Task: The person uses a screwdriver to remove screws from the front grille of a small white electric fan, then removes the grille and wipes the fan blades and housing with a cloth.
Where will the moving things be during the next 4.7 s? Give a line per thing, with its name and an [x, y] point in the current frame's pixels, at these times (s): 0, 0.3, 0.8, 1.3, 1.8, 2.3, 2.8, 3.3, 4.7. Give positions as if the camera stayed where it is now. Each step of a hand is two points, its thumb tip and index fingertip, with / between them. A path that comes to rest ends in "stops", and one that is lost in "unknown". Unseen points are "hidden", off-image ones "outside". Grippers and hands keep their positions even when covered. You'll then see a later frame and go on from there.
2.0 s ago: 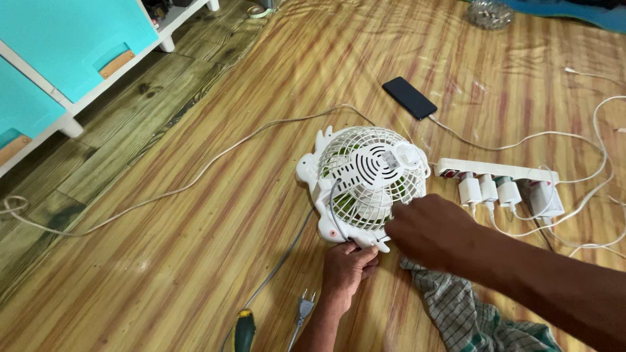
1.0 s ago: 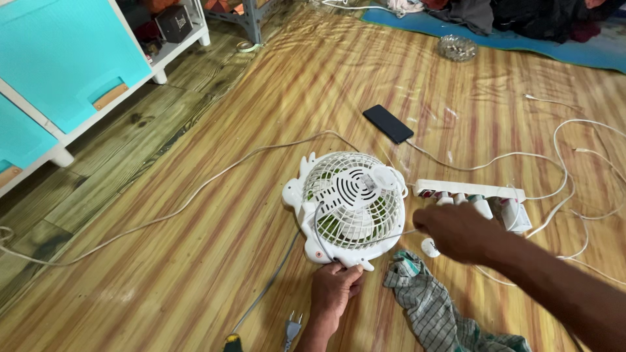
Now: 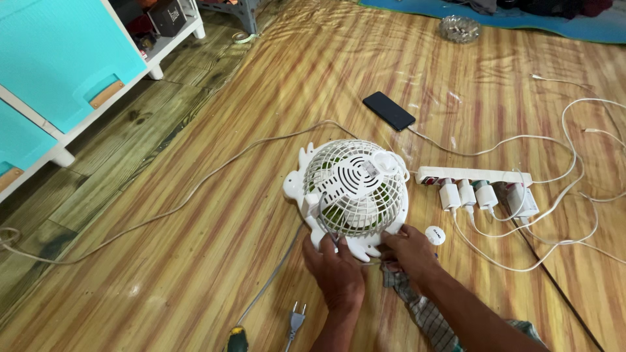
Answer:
small white fan with green grille: [349, 198] [354, 192] [354, 181] [353, 179] [361, 166] [354, 153] [374, 157] [375, 160] [380, 197]
blue-handled screwdriver: [412, 254] [424, 259] stops
left hand: [342, 240]/[334, 238] [350, 244]/[336, 231] [359, 230]/[346, 227] [363, 225]/[349, 226] [369, 220]/[337, 212] [341, 211]/[343, 211] [318, 217]/[323, 210] [387, 229]/[381, 199] [341, 161]/[317, 145]
right hand: [383, 236]/[386, 236] [382, 231]/[378, 233] [389, 203]/[376, 209] [388, 192]/[378, 196] [384, 181]/[382, 179] [377, 195]/[396, 177] [412, 179]/[395, 180] [413, 178]/[393, 184] [411, 139]/[397, 163]

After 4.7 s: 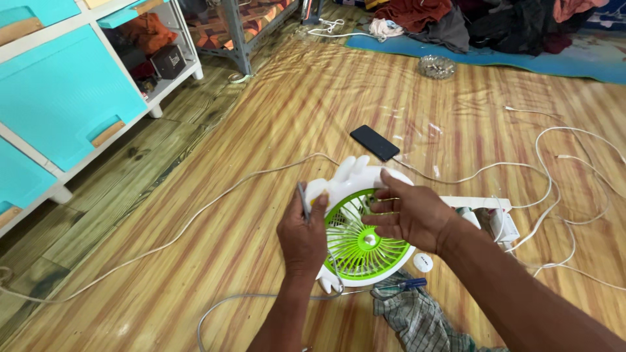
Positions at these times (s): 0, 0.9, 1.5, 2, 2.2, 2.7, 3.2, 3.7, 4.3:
small white fan with green grille: [362, 227] [344, 212] [350, 198] [352, 170] [350, 159] [349, 179] [345, 208] [346, 218] [359, 218]
left hand: [323, 194]/[302, 180] [311, 223]/[272, 202] [353, 263]/[310, 227] [339, 277]/[323, 258] [369, 268]/[362, 260] [294, 232]/[301, 230] [338, 191]/[314, 159] [361, 192]/[334, 153] [360, 177]/[342, 162]
right hand: [387, 173]/[377, 195] [374, 231]/[391, 217] [389, 211]/[400, 207] [393, 183]/[408, 170] [391, 177]/[406, 168] [398, 183]/[404, 165] [383, 209]/[388, 181] [355, 170]/[368, 155] [384, 170]/[389, 155]

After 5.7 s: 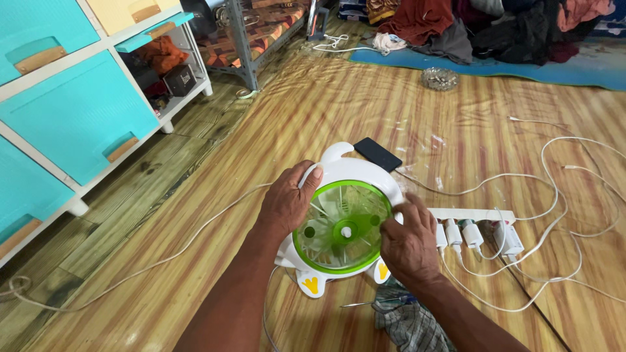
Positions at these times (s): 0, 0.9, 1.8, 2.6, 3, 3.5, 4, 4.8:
small white fan with green grille: [342, 221] [341, 220] [362, 230] [371, 233] [355, 242] [360, 246] stops
left hand: [318, 171]/[311, 164] [316, 170]/[307, 166] [367, 206]/[336, 179] [376, 229]/[346, 187] [384, 265]/[375, 224] [419, 292]/[418, 257] [406, 305]/[401, 297] [411, 288]/[397, 286]
right hand: [388, 232]/[382, 222] [372, 244]/[369, 228] [372, 238]/[372, 237] [398, 264]/[398, 252] [404, 267]/[402, 257] [438, 284]/[439, 278] [445, 289]/[445, 278] [423, 279]/[430, 276]

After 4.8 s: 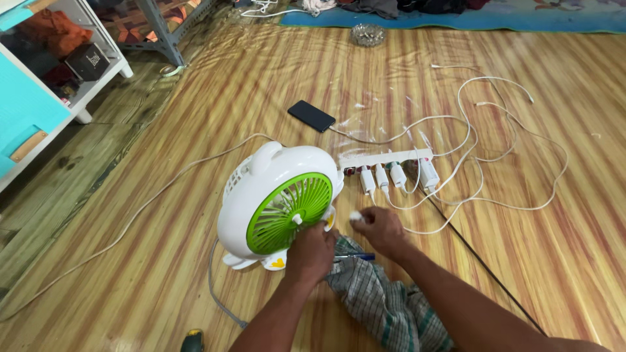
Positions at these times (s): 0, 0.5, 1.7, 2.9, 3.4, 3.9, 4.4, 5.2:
small white fan with green grille: [282, 203] [282, 203] [277, 192] [271, 180] stops
round white fan cap: [356, 217] [336, 208] [294, 204] [273, 190] stops
left hand: [337, 232]/[327, 233] [328, 230]/[325, 214] [268, 161]/[236, 147] [251, 142]/[224, 138] stops
right hand: [352, 223]/[360, 220] [349, 204]/[332, 199] [291, 216]/[298, 193] [277, 203]/[281, 179] [272, 208]/[279, 185] [276, 209]/[279, 183] [273, 202]/[292, 199] [275, 203]/[285, 185]

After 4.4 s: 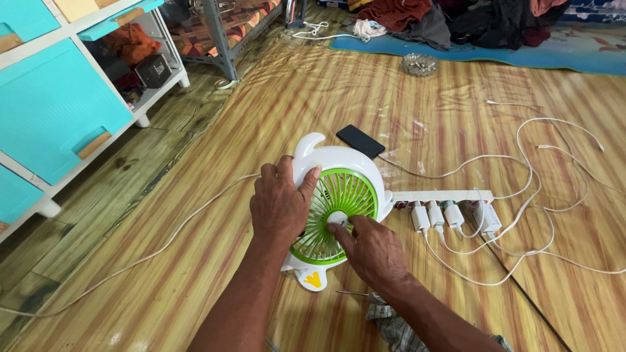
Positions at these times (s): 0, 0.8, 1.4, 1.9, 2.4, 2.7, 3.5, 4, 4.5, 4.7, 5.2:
right hand: [332, 232]/[351, 230] [335, 233]/[346, 216] [335, 234]/[340, 214] [335, 237]/[349, 214] [330, 236]/[351, 228] [329, 227]/[354, 235] [331, 228]/[355, 235] [330, 230]/[355, 230] [330, 229]/[354, 229] [326, 230]/[345, 223] [329, 219]/[349, 227]

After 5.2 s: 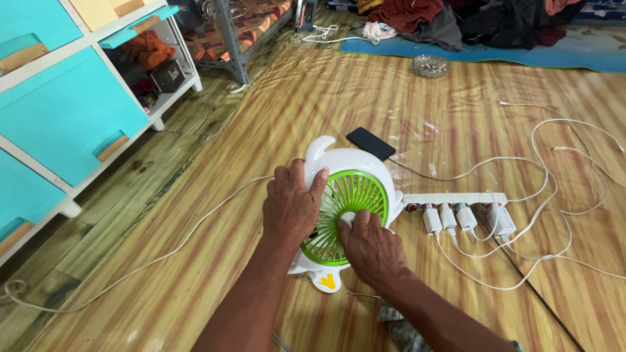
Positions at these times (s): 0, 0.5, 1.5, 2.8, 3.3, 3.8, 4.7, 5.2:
small white fan with green grille: [340, 212] [340, 212] [341, 211] [341, 215] [341, 220] [351, 226] [357, 244] [350, 242]
round white fan cap: [348, 220] [347, 221] [348, 219] [349, 224] [351, 230] [363, 252] [363, 252] hidden
gray and green checked cloth: [401, 331] [401, 331] [401, 331] [401, 331] [401, 331] [401, 331] [443, 300] [379, 249]
left hand: [326, 173]/[302, 167] [326, 173]/[302, 170] [325, 174]/[299, 166] [327, 180]/[302, 173] [330, 184]/[303, 173] [342, 197]/[315, 181] [360, 190]/[340, 177] [361, 186]/[349, 193]
right hand: [342, 222]/[361, 230] [338, 227]/[359, 229] [342, 223]/[358, 226] [342, 232]/[364, 235] [340, 234]/[364, 242] [374, 287]/[388, 288] [415, 211]/[416, 211] [375, 184]/[381, 174]

